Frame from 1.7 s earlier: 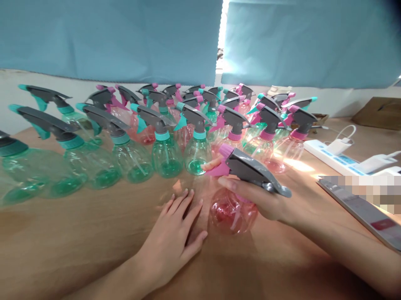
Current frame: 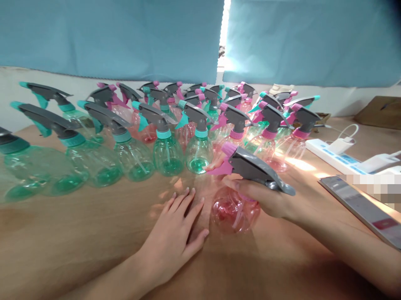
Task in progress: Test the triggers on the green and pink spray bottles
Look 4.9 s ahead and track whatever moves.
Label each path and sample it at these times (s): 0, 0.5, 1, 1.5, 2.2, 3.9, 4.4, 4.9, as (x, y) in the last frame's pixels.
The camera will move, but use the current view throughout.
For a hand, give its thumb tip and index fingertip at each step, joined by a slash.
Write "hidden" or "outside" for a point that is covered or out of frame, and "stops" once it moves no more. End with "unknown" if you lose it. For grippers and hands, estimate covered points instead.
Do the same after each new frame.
right hand: (227, 184)/(232, 196) (236, 185)/(256, 187) (238, 187)/(258, 190) (229, 184)/(220, 182) unknown

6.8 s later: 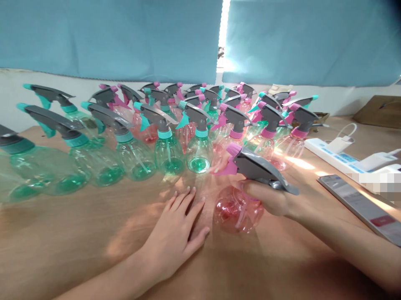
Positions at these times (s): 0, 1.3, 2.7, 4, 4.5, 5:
pink spray bottle: (240, 195) (239, 195) (241, 197) (320, 194) (321, 169) (322, 150)
left hand: (206, 227)/(204, 202) (206, 227)/(204, 202) (205, 226)/(204, 201) (264, 210)/(260, 192) (292, 209)/(286, 190) (290, 210)/(285, 190)
right hand: (245, 189)/(258, 186) (238, 185)/(220, 178) (232, 190)/(234, 189) (326, 215)/(313, 185) unknown

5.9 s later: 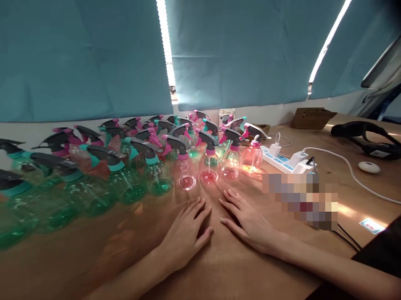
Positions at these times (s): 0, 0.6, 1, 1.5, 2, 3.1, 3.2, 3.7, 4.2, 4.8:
green spray bottle: outside outside outside outside outside outside outside (102, 272) (164, 234) (159, 221)
left hand: (210, 229)/(212, 209) (130, 261)/(138, 236) (90, 282)/(102, 252) outside/(18, 285) outside outside outside (132, 268)/(115, 238) (186, 243)/(169, 205) (163, 257)/(160, 220)
right hand: (222, 221)/(219, 202) (145, 258)/(148, 227) (103, 280)/(112, 244) outside/(57, 273) outside outside outside (55, 287)/(82, 231) (144, 216)/(144, 212) (160, 213)/(161, 215)

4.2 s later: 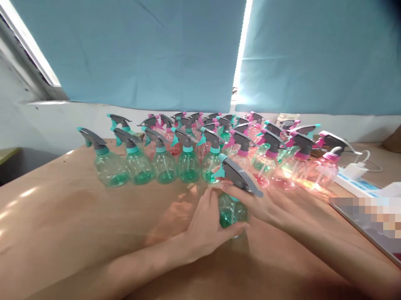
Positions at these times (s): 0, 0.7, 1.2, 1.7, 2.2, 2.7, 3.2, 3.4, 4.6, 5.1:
green spray bottle: (233, 206) (231, 195) (234, 193) (236, 195) (234, 190) (235, 192) (235, 192) (234, 191) (235, 190) (238, 192)
left hand: (249, 223)/(231, 186) (214, 229)/(211, 199) (213, 229)/(213, 200) (214, 229)/(213, 201) (213, 230)/(214, 200) (213, 228)/(213, 201) stops
right hand: (222, 184)/(222, 182) (230, 188)/(235, 189) (233, 190)/(229, 180) (234, 187)/(237, 188) (229, 183)/(215, 171) (226, 181)/(225, 185) (227, 183)/(217, 176) (226, 181)/(214, 166) (223, 179)/(221, 179) (225, 179)/(227, 186)

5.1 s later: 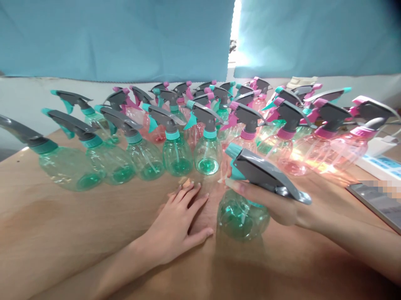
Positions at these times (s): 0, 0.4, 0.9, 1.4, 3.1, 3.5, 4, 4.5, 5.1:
right hand: (226, 183)/(229, 191) (223, 184)/(205, 167) (224, 184)/(225, 193) (224, 183)/(211, 162) (236, 192)/(229, 193) (234, 190)/(210, 168) (232, 191)/(211, 164) (238, 197)/(217, 174) unknown

